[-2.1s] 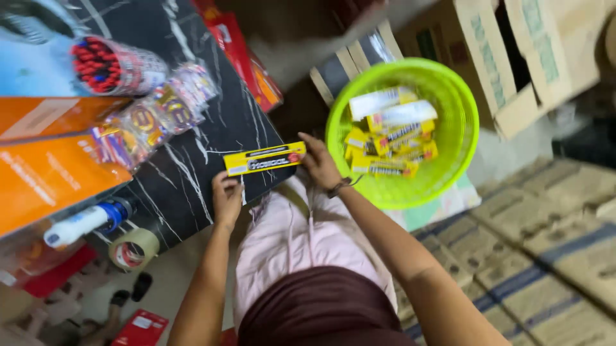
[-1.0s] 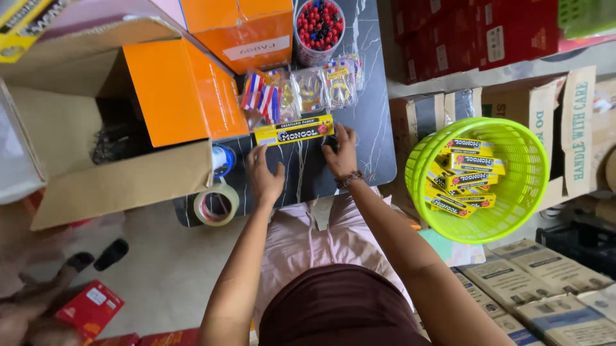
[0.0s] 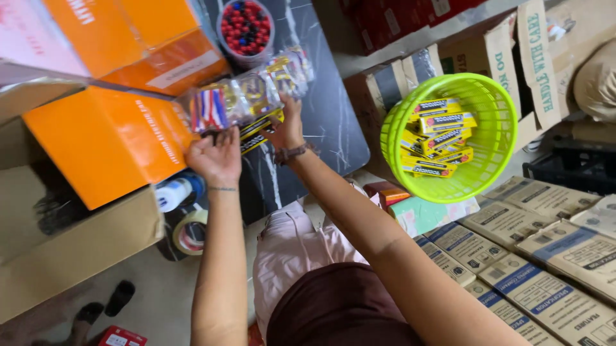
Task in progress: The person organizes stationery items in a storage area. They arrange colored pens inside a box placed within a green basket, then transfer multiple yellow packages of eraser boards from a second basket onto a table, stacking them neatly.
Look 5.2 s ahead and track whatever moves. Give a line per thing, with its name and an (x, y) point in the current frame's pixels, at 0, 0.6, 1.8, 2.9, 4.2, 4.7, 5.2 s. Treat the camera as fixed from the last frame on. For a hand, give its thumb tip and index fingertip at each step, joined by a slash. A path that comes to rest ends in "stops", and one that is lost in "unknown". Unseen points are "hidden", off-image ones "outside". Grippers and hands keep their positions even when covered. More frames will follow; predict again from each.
yellow Mongol pencil box: (448, 122) (448, 122) (389, 138) (253, 115) (248, 117) stops
plastic-wrapped medals with striped ribbons: (250, 94) (258, 74) stops
left hand: (204, 139)/(208, 125) (399, 150)/(402, 150) (376, 136)/(371, 132) (245, 147)/(217, 138) (370, 152)/(360, 133) (417, 167)/(415, 163) (437, 148)/(422, 133)
right hand: (288, 95)/(287, 95) (450, 148)/(449, 143) (419, 149)/(417, 128) (292, 111)/(289, 89) (393, 128)/(392, 121) (471, 147)/(484, 136) (481, 148)/(486, 139)

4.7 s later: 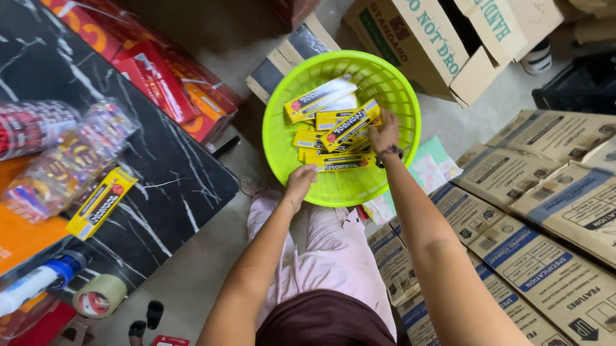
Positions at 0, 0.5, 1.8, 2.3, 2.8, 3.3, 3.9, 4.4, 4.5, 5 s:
yellow Mongol pencil box: (350, 126) (355, 123) (146, 201) (123, 190) (118, 193) stops
yellow Mongol pencil box: hidden hidden (319, 166) (319, 166) (319, 166) (319, 166) (319, 166) (319, 166) (319, 166) (343, 158)
left hand: (315, 173)/(316, 166) (337, 139)/(318, 127) (132, 225)/(139, 215) (125, 232)/(109, 227) (116, 240)/(103, 226) (115, 238)/(101, 225) (115, 237)/(102, 226) (141, 235)/(109, 233) (178, 227)/(149, 217) (305, 203)/(303, 192)
right hand: (372, 127)/(382, 109) (385, 123)/(391, 108) (157, 184)/(165, 169) (126, 176)/(125, 165) (128, 177)/(120, 166) (127, 181)/(119, 168) (129, 185)/(117, 168) (216, 167)/(211, 155) (258, 156)/(257, 147) (362, 156)/(375, 145)

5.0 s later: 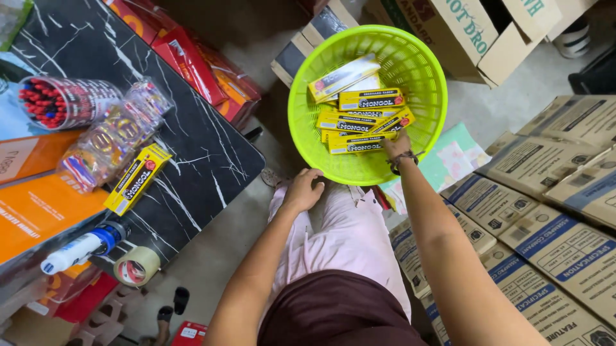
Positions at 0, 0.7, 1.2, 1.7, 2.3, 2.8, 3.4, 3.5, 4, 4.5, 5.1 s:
yellow Mongol pencil box: (362, 143) (356, 123) (222, 161) (132, 176) (140, 163) (139, 171) stops
yellow Mongol pencil box: (393, 124) (393, 124) (393, 124) (393, 124) (393, 124) (393, 124) (393, 124) (393, 124) (384, 135) (313, 150) (135, 182)
left hand: (322, 185)/(320, 174) (321, 144)/(307, 133) (208, 183)/(207, 179) (129, 208)/(98, 205) (130, 203)/(107, 194) (128, 202)/(104, 198) (284, 172)/(281, 160) (303, 172)/(301, 161) (315, 172)/(314, 162) (308, 156)/(305, 142) (136, 197)/(143, 189)
right hand: (381, 141)/(395, 131) (397, 89)/(384, 95) (241, 130)/(240, 122) (147, 160)/(142, 140) (154, 152)/(141, 132) (162, 159)/(141, 134) (336, 132)/(336, 121) (360, 133)/(364, 118) (408, 129)/(415, 124) (295, 155)/(302, 136) (171, 156)/(164, 159)

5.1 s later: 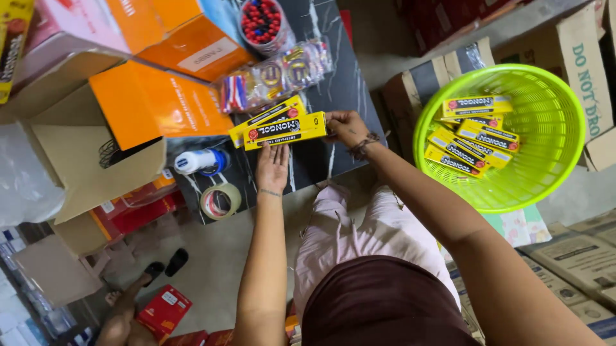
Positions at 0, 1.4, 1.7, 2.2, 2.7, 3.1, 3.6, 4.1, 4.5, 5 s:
yellow Mongol pencil box: (285, 131) (282, 158) (285, 128) (272, 124) stops
left hand: (264, 145)/(269, 141) (270, 141)/(272, 133) (250, 151)/(247, 143) (238, 156)/(224, 142) (235, 163)/(220, 146) (236, 165)/(220, 150) (236, 165)/(220, 153) (237, 165)/(219, 153) (240, 167)/(219, 160) (358, 185)/(359, 174)
right hand: (329, 123)/(320, 122) (282, 126)/(284, 107) (306, 101)/(315, 94) (294, 108)/(303, 103) (295, 116)/(300, 106) (297, 120)/(299, 108) (297, 122)/(298, 109) (295, 122)/(296, 107) (300, 128)/(301, 111) (425, 164)/(426, 158)

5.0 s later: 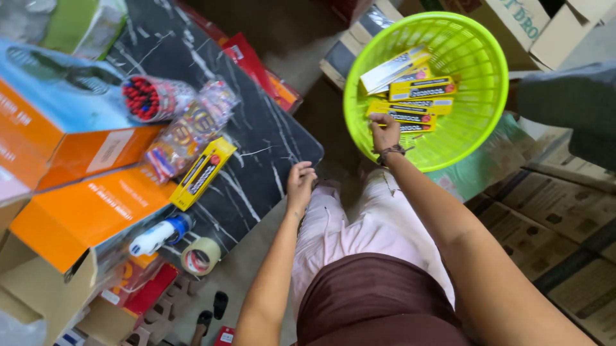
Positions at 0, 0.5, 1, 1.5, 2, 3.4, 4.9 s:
yellow Mongol pencil box: (399, 113) (413, 92) (419, 92) (365, 96) (203, 159) (193, 159) (193, 159)
yellow Mongol pencil box: (423, 88) (423, 88) (423, 88) (423, 88) (423, 88) (423, 88) (362, 107)
left hand: (311, 174)/(308, 163) (382, 151)/(380, 141) (377, 140)/(372, 127) (294, 149)/(268, 135) (181, 203)/(172, 193) (256, 178)/(247, 167) (360, 122)/(354, 115)
right hand: (372, 123)/(371, 116) (431, 110)/(442, 89) (432, 104)/(435, 100) (382, 94)/(387, 97) (191, 152)/(200, 138) (343, 115)/(348, 100) (392, 97)/(386, 96)

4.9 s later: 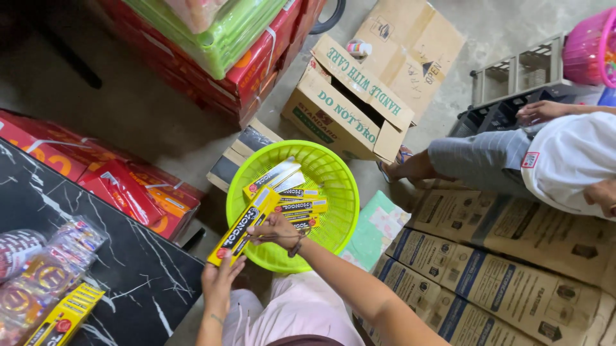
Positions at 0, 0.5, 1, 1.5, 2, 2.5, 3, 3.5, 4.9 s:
yellow Mongol pencil box: (244, 227) (147, 287) (75, 338) outside (65, 325) stops
yellow Mongol pencil box: hidden hidden (288, 202) (288, 202) (288, 202) (288, 202) (308, 191) (289, 200) (136, 313)
left hand: (230, 255)/(229, 245) (118, 338)/(123, 329) outside outside outside (243, 281)/(241, 271) (272, 258)/(271, 249) (275, 253)/(274, 246) outside
right hand: (250, 230)/(247, 228) (151, 273)/(157, 258) (45, 342)/(56, 323) outside/(61, 343) (117, 307)/(116, 301) (307, 209)/(309, 206) (329, 196)/(339, 182) (309, 214)/(307, 207) (153, 300)/(146, 290)

